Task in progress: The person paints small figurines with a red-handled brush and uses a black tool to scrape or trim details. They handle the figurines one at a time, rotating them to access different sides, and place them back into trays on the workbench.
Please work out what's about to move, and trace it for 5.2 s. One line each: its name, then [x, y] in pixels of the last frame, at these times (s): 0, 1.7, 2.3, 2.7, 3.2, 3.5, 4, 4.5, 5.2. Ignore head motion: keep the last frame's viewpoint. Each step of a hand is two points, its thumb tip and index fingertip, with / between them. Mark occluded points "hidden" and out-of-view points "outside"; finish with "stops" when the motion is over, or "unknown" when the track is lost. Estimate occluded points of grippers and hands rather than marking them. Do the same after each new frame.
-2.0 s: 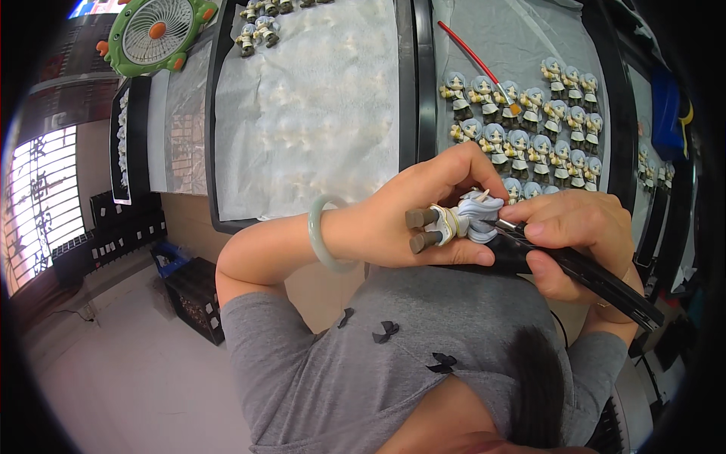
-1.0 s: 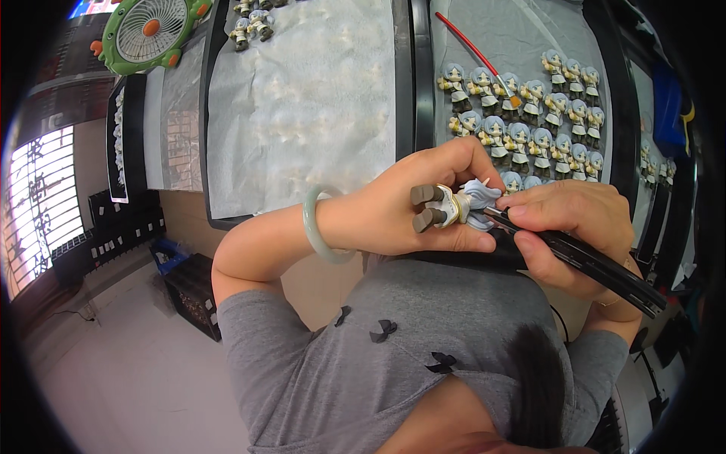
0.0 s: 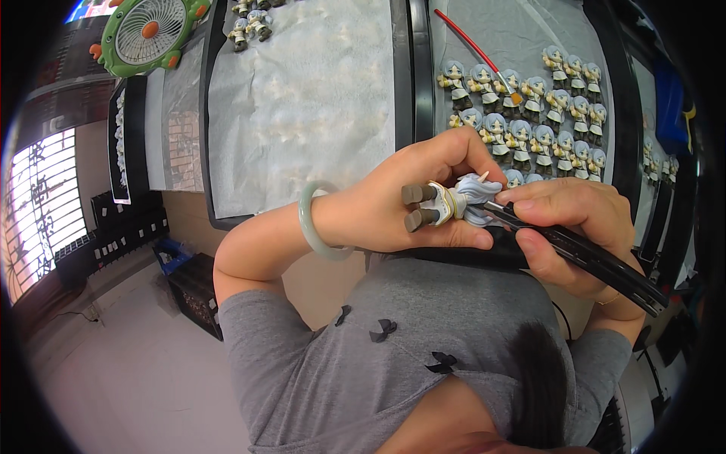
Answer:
white-haired figurine with brown boots: [453, 202] [472, 200] [468, 205] [470, 197] [471, 195] [461, 190] [426, 135] [423, 135] [433, 124]
black utility knife: [576, 252] [555, 291] [544, 292] [499, 252] [496, 248] [545, 291] [589, 203] [567, 201] [563, 243]
left hand: [477, 252]/[498, 185] [468, 271]/[505, 204] [466, 284]/[504, 214] [476, 269]/[504, 211] [474, 267]/[499, 217] [463, 267]/[500, 203] [434, 179]/[448, 146] [428, 178]/[449, 137] [443, 176]/[445, 112]
right hand: [514, 236]/[523, 209] [524, 271]/[528, 260] [517, 268]/[516, 262] [519, 266]/[518, 258] [520, 266]/[519, 261] [516, 264]/[516, 261] [558, 192]/[572, 185] [524, 198]/[556, 173] [528, 239]/[537, 212]

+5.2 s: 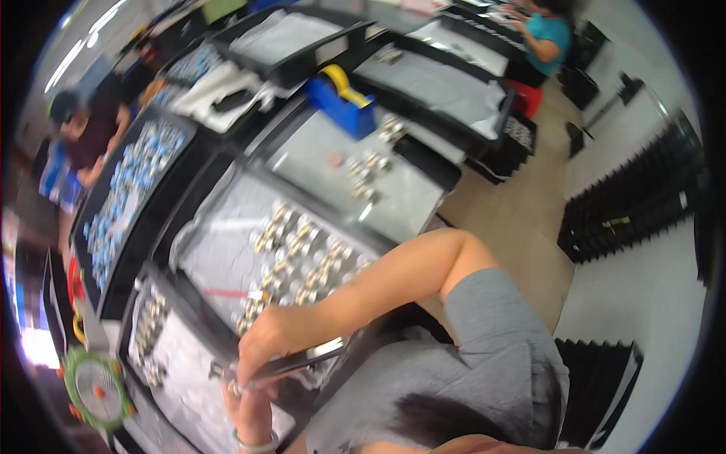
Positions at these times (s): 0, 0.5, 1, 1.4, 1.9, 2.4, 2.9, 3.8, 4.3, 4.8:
white-haired figurine with brown boots: [228, 377] [245, 388] stops
black utility knife: [293, 363] [297, 386] [300, 394] [300, 396] [298, 396] [299, 396] [279, 401] stops
left hand: [245, 393]/[234, 361] [269, 409]/[243, 368] [277, 409]/[249, 379] [283, 415]/[253, 376] [278, 412]/[249, 369] [278, 411]/[252, 381] [280, 413]/[248, 375] [271, 410]/[252, 380] [272, 412]/[255, 382] [281, 413]/[251, 374]
right hand: [266, 389]/[248, 383] [296, 397]/[271, 389] [294, 401]/[281, 393] stops

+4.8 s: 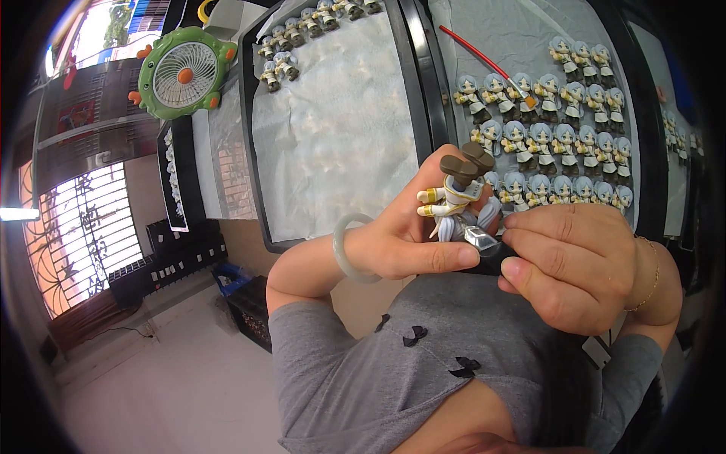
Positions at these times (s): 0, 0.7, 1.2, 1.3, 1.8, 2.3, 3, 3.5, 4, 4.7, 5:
white-haired figurine with brown boots: [458, 197] [457, 198] [459, 201] [462, 195] [409, 147] [428, 146] [435, 147] [463, 172] [467, 170] [466, 179] [469, 173]
black utility knife: [492, 253] [492, 256] [490, 255] [495, 250] [572, 276] [520, 60] [483, 80] [686, 154] [595, 269] [547, 92] [575, 85]
red-handled paintbrush: [489, 62] [489, 62] [489, 62] [489, 62] [489, 62] [489, 62] [480, 63] [684, 136] [621, 223] [535, 52] [494, 72]
left hand: [470, 270]/[485, 179] [470, 267]/[478, 190] [465, 271]/[480, 193] [463, 268]/[477, 190] [401, 180]/[427, 129] [414, 176]/[450, 147] [425, 175]/[454, 141] [470, 204]/[467, 148] [492, 219]/[480, 149] [468, 225]/[487, 160] [473, 220]/[485, 151]
right hand: [509, 279]/[529, 265] [508, 280]/[528, 267] [505, 280]/[527, 270] [506, 276]/[525, 269] [528, 246]/[559, 229] [547, 86]/[543, 79] [511, 101]/[516, 88] [611, 135]/[605, 123] [545, 209]/[538, 194] [544, 103]/[561, 109] [557, 89]/[562, 82]

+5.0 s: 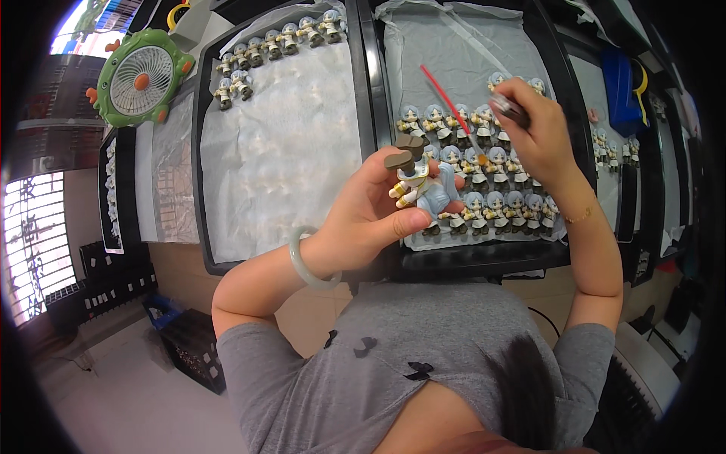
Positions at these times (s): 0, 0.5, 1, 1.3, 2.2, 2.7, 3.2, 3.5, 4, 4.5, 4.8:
white-haired figurine with brown boots: [420, 183] [418, 182] [421, 192] [424, 192] [435, 193] [433, 217] [432, 208] [435, 202] [430, 201] stops
black utility knife: [510, 111] [472, 280] [488, 303] [463, 298] [546, 277] [541, 219] [528, 220] [523, 227] [506, 206] [521, 221] [514, 206]
left hand: [427, 220]/[433, 165] [435, 220]/[428, 156] [429, 240]/[434, 170] [431, 241]/[436, 170] [425, 226]/[446, 173] [429, 267]/[437, 176] [428, 263]/[434, 160] [429, 259]/[439, 157] [436, 252]/[441, 162] [434, 249]/[433, 160] [439, 259]/[427, 147]
right hand: [495, 115]/[499, 110] [454, 235]/[440, 198] [463, 238]/[493, 244] [458, 236]/[475, 240] [531, 321]/[536, 253] [564, 256]/[520, 209] [505, 252]/[490, 214] [498, 256]/[489, 221] [510, 225]/[493, 195] [504, 245]/[496, 215] [503, 231]/[489, 199]

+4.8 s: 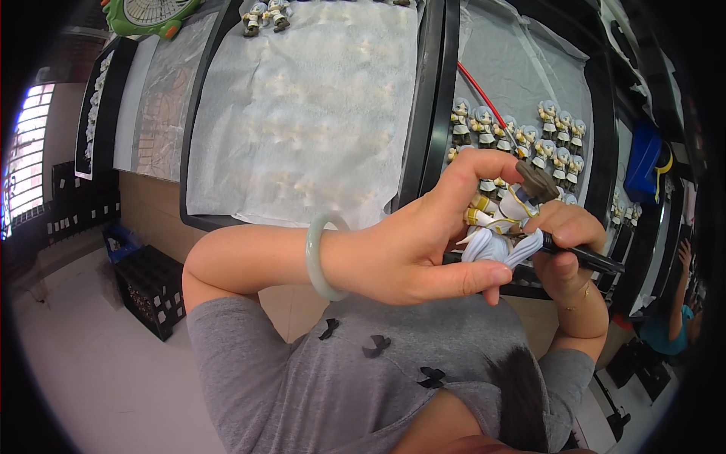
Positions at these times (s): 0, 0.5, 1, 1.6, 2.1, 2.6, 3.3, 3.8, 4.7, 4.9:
white-haired figurine with brown boots: [506, 217] [505, 207] [503, 205] [498, 200] [501, 205] [499, 203] [497, 202] [498, 201] [498, 201] [498, 210]
black utility knife: [575, 252] [571, 248] [569, 234] [569, 233] [566, 235] [565, 226] [565, 228] [564, 230] [621, 207] [565, 317]
left hand: [494, 283]/[520, 163] [493, 278]/[511, 162] [497, 267]/[511, 156] [492, 264]/[507, 151] [494, 272]/[504, 151] [491, 263]/[503, 150] [490, 263]/[500, 150] [486, 263]/[494, 140] [486, 266]/[500, 143] [489, 264]/[501, 147]
right hand: [557, 271]/[554, 236] [560, 270]/[555, 233] [571, 248]/[550, 217] [564, 245]/[543, 210] [567, 257]/[547, 217] [566, 230]/[533, 203] [562, 233]/[533, 202] [566, 253]/[542, 210] [641, 247]/[616, 179] [548, 347]/[563, 327]

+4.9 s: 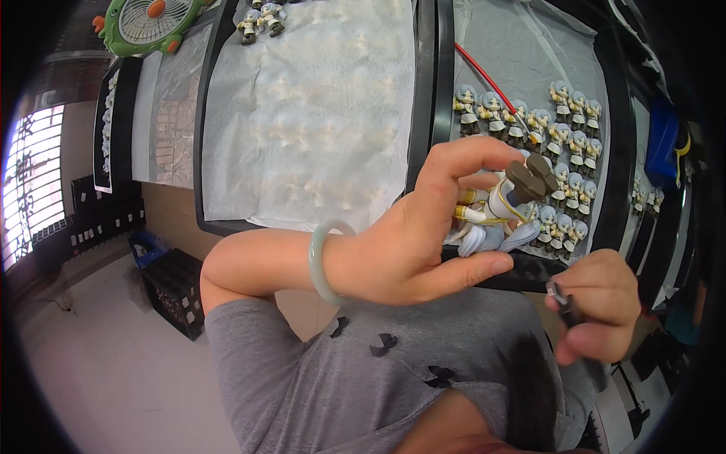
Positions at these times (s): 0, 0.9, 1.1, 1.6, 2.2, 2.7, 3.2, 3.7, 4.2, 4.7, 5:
black utility knife: [574, 326] [529, 305] [527, 303] [518, 292] [518, 297] [516, 299] [515, 294] [515, 293] [513, 286] [510, 290] [529, 286]
left hand: [494, 264]/[495, 139] [491, 297]/[508, 152] [492, 298]/[507, 152] [493, 295]/[502, 153] [492, 303]/[508, 152] [489, 303]/[511, 157] [480, 306]/[514, 174] [490, 295]/[501, 152] [482, 296]/[502, 165] [476, 302]/[499, 168] [481, 298]/[500, 157]
right hand: [555, 356]/[570, 338] [517, 314]/[521, 305] [509, 328]/[523, 306] [511, 316]/[514, 309] [518, 315]/[519, 314] [521, 319]/[518, 314] [519, 317]/[515, 309] [518, 314]/[517, 303] [520, 315]/[518, 296] [522, 312]/[520, 303] [526, 312]/[531, 293]

